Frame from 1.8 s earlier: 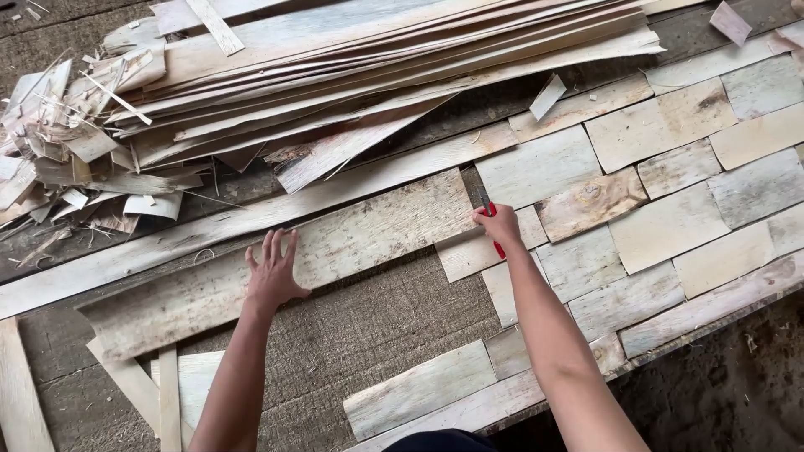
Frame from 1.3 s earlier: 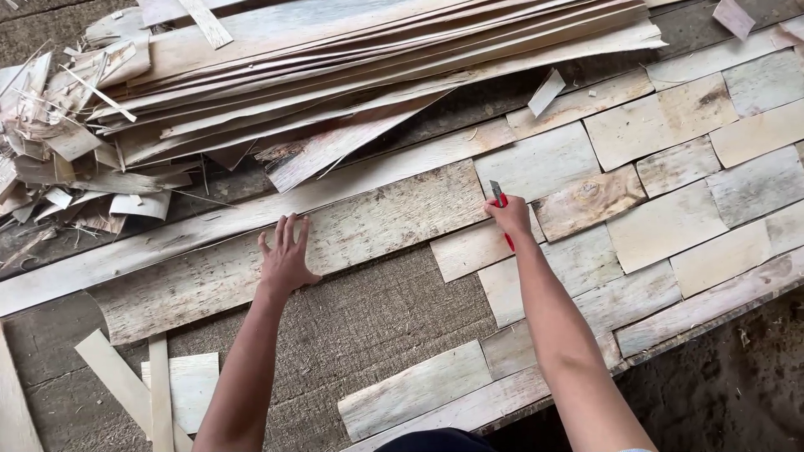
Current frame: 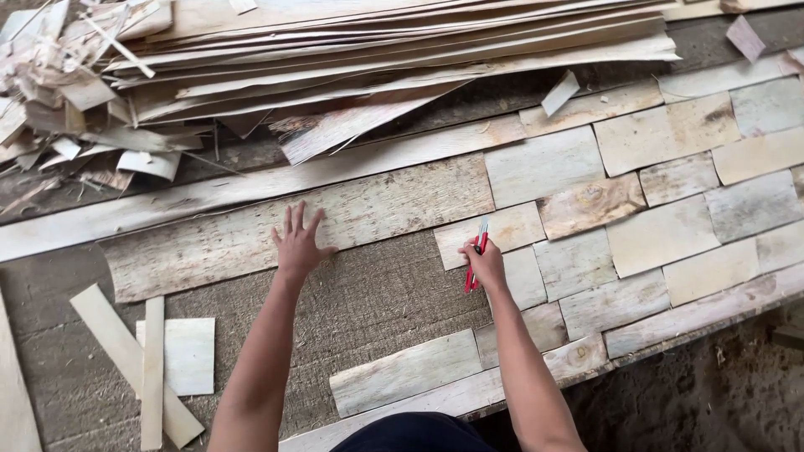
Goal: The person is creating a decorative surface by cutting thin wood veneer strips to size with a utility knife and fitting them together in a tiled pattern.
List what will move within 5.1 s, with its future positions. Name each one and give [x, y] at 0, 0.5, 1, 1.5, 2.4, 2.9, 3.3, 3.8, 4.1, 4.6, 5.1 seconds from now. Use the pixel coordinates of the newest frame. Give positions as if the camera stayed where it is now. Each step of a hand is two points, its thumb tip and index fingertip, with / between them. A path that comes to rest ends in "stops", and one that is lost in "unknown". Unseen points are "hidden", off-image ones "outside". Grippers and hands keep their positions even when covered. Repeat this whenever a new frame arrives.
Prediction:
red utility knife: [477, 252] [416, 248] [341, 214] [319, 205] [336, 275] [362, 312] [369, 309] [369, 307] [370, 308] [366, 309] [350, 340]
long wide speckled veneer sheet: [301, 226] [301, 223] [299, 225] [298, 226] [294, 227] [293, 225] [295, 225] [298, 226] [298, 227] [290, 228] [246, 281]
left hand: [335, 252]/[322, 211] [320, 249]/[308, 208] [319, 251]/[299, 206] [318, 249]/[299, 206] [313, 247]/[297, 207] [293, 212]/[288, 192] [281, 209]/[279, 198] [271, 211]/[277, 201] [279, 210]/[280, 202] [274, 208]/[278, 201] [232, 254]/[230, 251]
right hand: [462, 245]/[464, 244] [402, 250]/[405, 247] [333, 229]/[345, 229] [312, 221]/[325, 221] [322, 295]/[338, 293] [357, 326]/[364, 331] [363, 321]/[370, 327] [364, 319]/[372, 324] [362, 322]/[371, 326] [362, 324]/[369, 328] [347, 357]/[347, 350]

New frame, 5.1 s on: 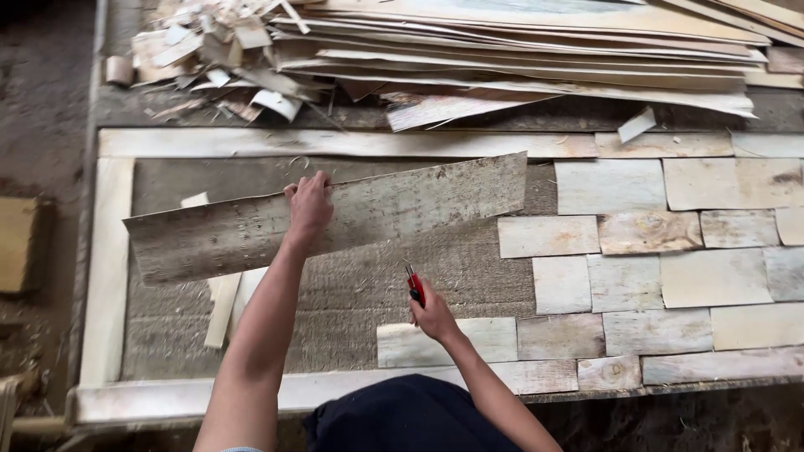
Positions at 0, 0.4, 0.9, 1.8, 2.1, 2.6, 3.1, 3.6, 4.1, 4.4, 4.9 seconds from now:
red utility knife: [415, 286] [391, 320] [375, 328] [358, 343] [358, 343] [360, 339] [369, 303] [357, 305] [330, 316] stops
long wide speckled veneer sheet: [333, 217] [313, 305] [308, 323] [287, 335] [290, 336] [292, 335] [307, 288] [296, 279] [291, 284] stops
wider pale veneer strip: [205, 245] [205, 245] [205, 245] [224, 260] [225, 262] [222, 237] [172, 208] [277, 282] [304, 287] [302, 290] [296, 293]
narrow pale veneer strip: [224, 308] [224, 308] [215, 268] [215, 278] [215, 281] [213, 256] [171, 217] [271, 279] [293, 284] [243, 274] [239, 277]
square pale veneer piece: [249, 291] [249, 291] [249, 291] [249, 291] [249, 291] [248, 259] [209, 242] stops
left hand: [328, 191]/[328, 188] [286, 281]/[286, 279] [246, 299]/[221, 287] [229, 290]/[209, 271] [240, 283]/[211, 270] [233, 263]/[200, 247] [201, 230]/[167, 228] [288, 290]/[270, 280] [300, 295]/[291, 288] [258, 287]/[238, 276] [297, 305]/[280, 274]
right hand: [410, 300]/[409, 296] [379, 330]/[382, 322] [354, 330]/[359, 325] [337, 342]/[343, 338] [339, 343]/[345, 339] [338, 343]/[345, 336] [347, 304]/[353, 298] [338, 309]/[345, 306] [306, 330]/[319, 318] stops

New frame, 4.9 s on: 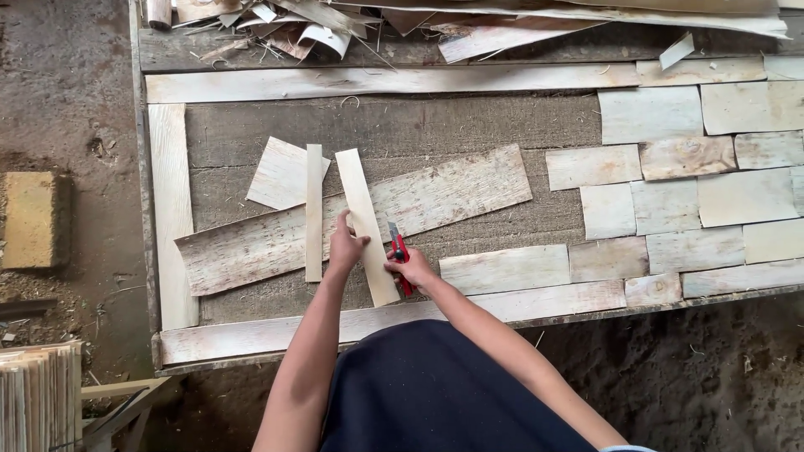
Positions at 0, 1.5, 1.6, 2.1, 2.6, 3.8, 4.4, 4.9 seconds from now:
red utility knife: [400, 254] [411, 254] [411, 254] [411, 254] [408, 248] [380, 201] [380, 212] [392, 254]
left hand: [368, 239]/[347, 211] [380, 240]/[362, 203] [380, 240]/[362, 203] [380, 241]/[362, 204] [381, 240]/[362, 205] stops
right hand: [382, 265]/[387, 255] [398, 268]/[400, 259] [398, 268]/[400, 259] [397, 266]/[400, 260] [399, 266]/[399, 259] [375, 212]/[385, 212] [375, 226]/[387, 226] [388, 267]/[397, 267]

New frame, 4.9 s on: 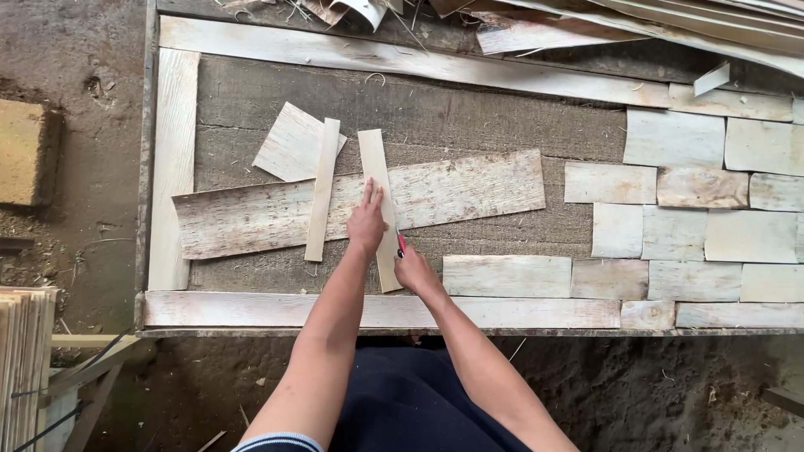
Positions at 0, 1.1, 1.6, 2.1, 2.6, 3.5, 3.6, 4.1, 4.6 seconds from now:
red utility knife: [401, 245] [393, 184] [392, 180] [391, 179] [396, 197] [403, 249] [403, 252] [418, 279] [424, 267]
wider pale veneer strip: [381, 211] [379, 198] [375, 198] [377, 199] [382, 206] [387, 212] [385, 214] [381, 218] [273, 187]
left hand: [386, 232]/[381, 192] [388, 230]/[383, 191] [386, 230]/[382, 192] [385, 230]/[381, 191] [384, 221]/[382, 191] [387, 225]/[381, 188] [387, 226]/[380, 187] [398, 227]/[368, 190] [335, 192]/[327, 164]
right hand: [395, 258]/[403, 259] [384, 194]/[394, 198] [383, 192]/[393, 195] [382, 192]/[395, 196] [389, 206]/[400, 208] [397, 258]/[405, 262] [397, 261]/[406, 265] [415, 268]/[409, 276] [415, 258]/[413, 263]

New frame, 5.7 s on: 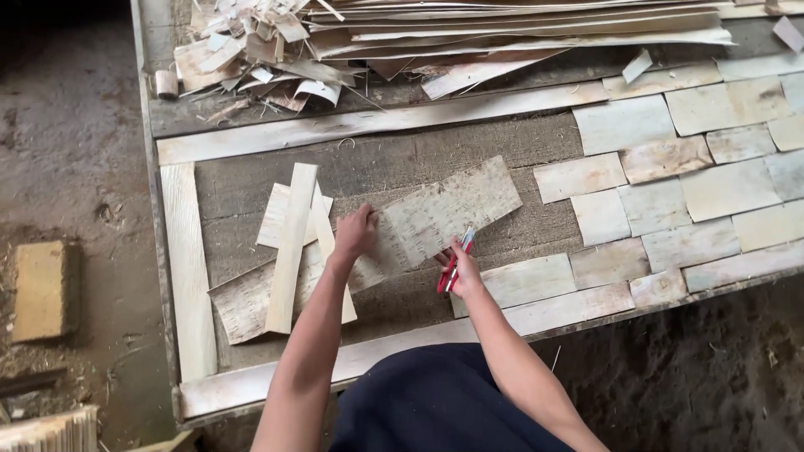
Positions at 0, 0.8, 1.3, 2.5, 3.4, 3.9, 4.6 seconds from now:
red utility knife: [455, 261] [468, 226] [466, 215] [461, 243] [453, 256] stops
long wide speckled veneer sheet: [374, 249] [408, 235] [408, 231] [388, 222] [384, 227] stops
wider pale veneer strip: [291, 249] [291, 249] [291, 249] [305, 217] [320, 224] [339, 226] [341, 222]
narrow pale veneer strip: [332, 251] [332, 251] [332, 251] [332, 251] [332, 251] [332, 251] [352, 228]
left hand: [377, 217]/[375, 217] [391, 235]/[394, 227] [390, 243]/[401, 245] [333, 184]/[342, 172] [312, 254]/[294, 239] [351, 255]/[327, 250] [345, 259]/[325, 247]
right hand: [452, 242]/[450, 251] [452, 215]/[462, 207] [466, 190]/[467, 189] [451, 224]/[462, 223] [442, 236]/[453, 238] stops

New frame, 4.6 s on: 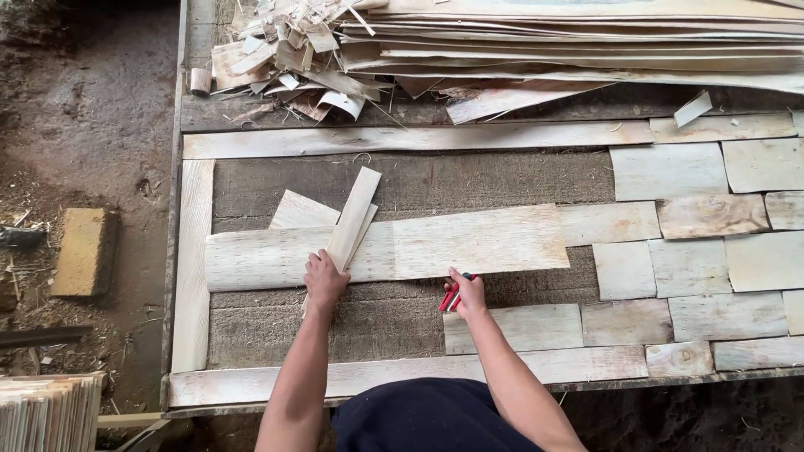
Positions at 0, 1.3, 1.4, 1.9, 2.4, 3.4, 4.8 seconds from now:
red utility knife: [454, 293] [469, 284] [469, 286] [457, 286] [465, 298] [369, 245] [369, 250]
long wide speckled veneer sheet: [389, 250] [394, 250] [390, 252] [358, 261] [337, 275] stops
wider pale veneer strip: [344, 239] [394, 186] stops
narrow pale veneer strip: [349, 250] [379, 196] stops
left hand: [344, 275]/[326, 259] [376, 269]/[363, 233] [367, 256]/[359, 229] [353, 239]/[355, 230] [340, 251]/[342, 247] stops
right hand: [447, 270]/[458, 274] [457, 265]/[467, 264] [458, 264]/[469, 267] [445, 263]/[459, 268] [451, 290]/[453, 293] [367, 257]/[377, 256] [365, 265]/[378, 262]

